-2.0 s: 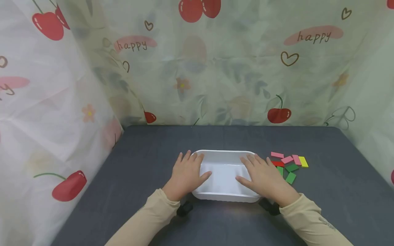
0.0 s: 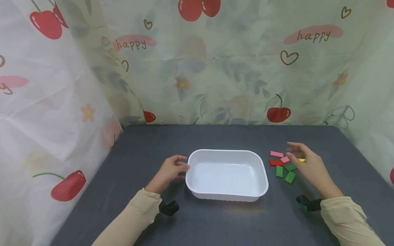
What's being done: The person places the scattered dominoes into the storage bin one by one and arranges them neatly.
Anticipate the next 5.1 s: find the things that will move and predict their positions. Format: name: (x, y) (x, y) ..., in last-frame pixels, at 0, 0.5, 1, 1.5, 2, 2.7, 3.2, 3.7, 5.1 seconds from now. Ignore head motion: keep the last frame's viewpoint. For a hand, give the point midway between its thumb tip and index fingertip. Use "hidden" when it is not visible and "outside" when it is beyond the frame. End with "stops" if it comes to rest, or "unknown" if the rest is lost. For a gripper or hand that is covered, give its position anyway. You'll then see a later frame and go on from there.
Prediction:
green domino: (290, 177) (290, 177) (290, 177) (290, 177) (290, 177) (290, 177) (290, 177) (291, 175) (224, 154)
right hand: (283, 147) (282, 151) (284, 154) (287, 162) (288, 170) (286, 176) (286, 176) (288, 174) (223, 154)

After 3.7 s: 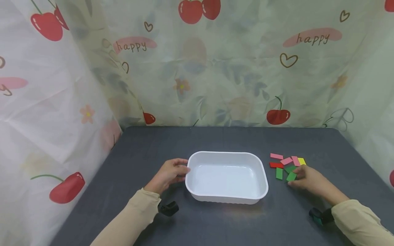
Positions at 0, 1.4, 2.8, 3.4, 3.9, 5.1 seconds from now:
green domino: (291, 177) (224, 156) (203, 171) (201, 179) (202, 182) (202, 182)
right hand: (288, 176) (223, 155) (202, 170) (201, 178) (201, 181) (208, 183)

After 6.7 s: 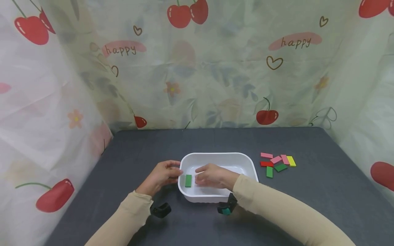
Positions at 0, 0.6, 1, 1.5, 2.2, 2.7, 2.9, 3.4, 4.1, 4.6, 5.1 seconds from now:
green domino: (270, 172) (270, 172) (270, 172) (270, 172) (270, 172) (269, 172) (269, 172) (269, 173) (267, 174) (268, 174) (264, 160)
right hand: (196, 173) (229, 140) (263, 135) (270, 153) (268, 170) (268, 171) (268, 171) (268, 172) (267, 172) (267, 173) (262, 159)

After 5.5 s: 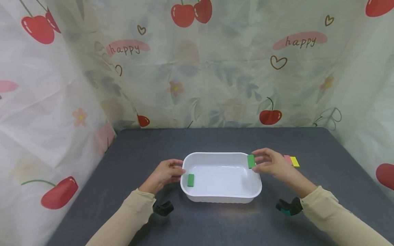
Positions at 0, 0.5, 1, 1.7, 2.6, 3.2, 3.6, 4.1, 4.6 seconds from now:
green domino: (251, 161) (232, 173) (225, 180) (224, 181) (223, 182) (223, 182) (219, 182) (211, 182) (204, 181)
right hand: (249, 159) (231, 171) (225, 178) (224, 180) (223, 180) (227, 181) (222, 181) (214, 181) (207, 180)

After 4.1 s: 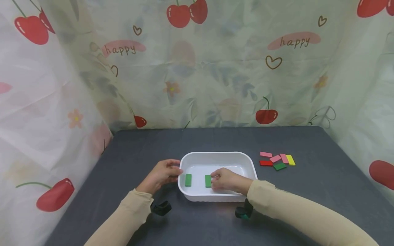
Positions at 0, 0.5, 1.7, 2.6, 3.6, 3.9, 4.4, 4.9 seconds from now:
green domino: (208, 181) (202, 180) (195, 180) stops
right hand: (211, 180) (204, 179) (198, 179) (197, 179) (229, 144) (254, 135) (280, 146) (282, 161)

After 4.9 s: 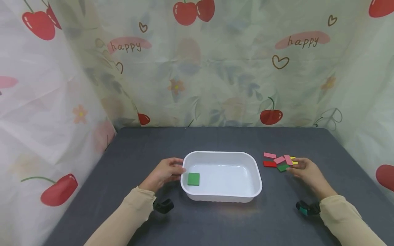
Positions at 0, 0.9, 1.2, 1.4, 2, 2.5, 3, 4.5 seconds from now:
dark green domino: (283, 167) (284, 167) (284, 167) (284, 167) (284, 168) (282, 169) (281, 166) (229, 172)
right hand: (287, 162) (283, 167) (283, 168) (283, 168) (283, 167) (280, 170) (279, 165) (228, 170)

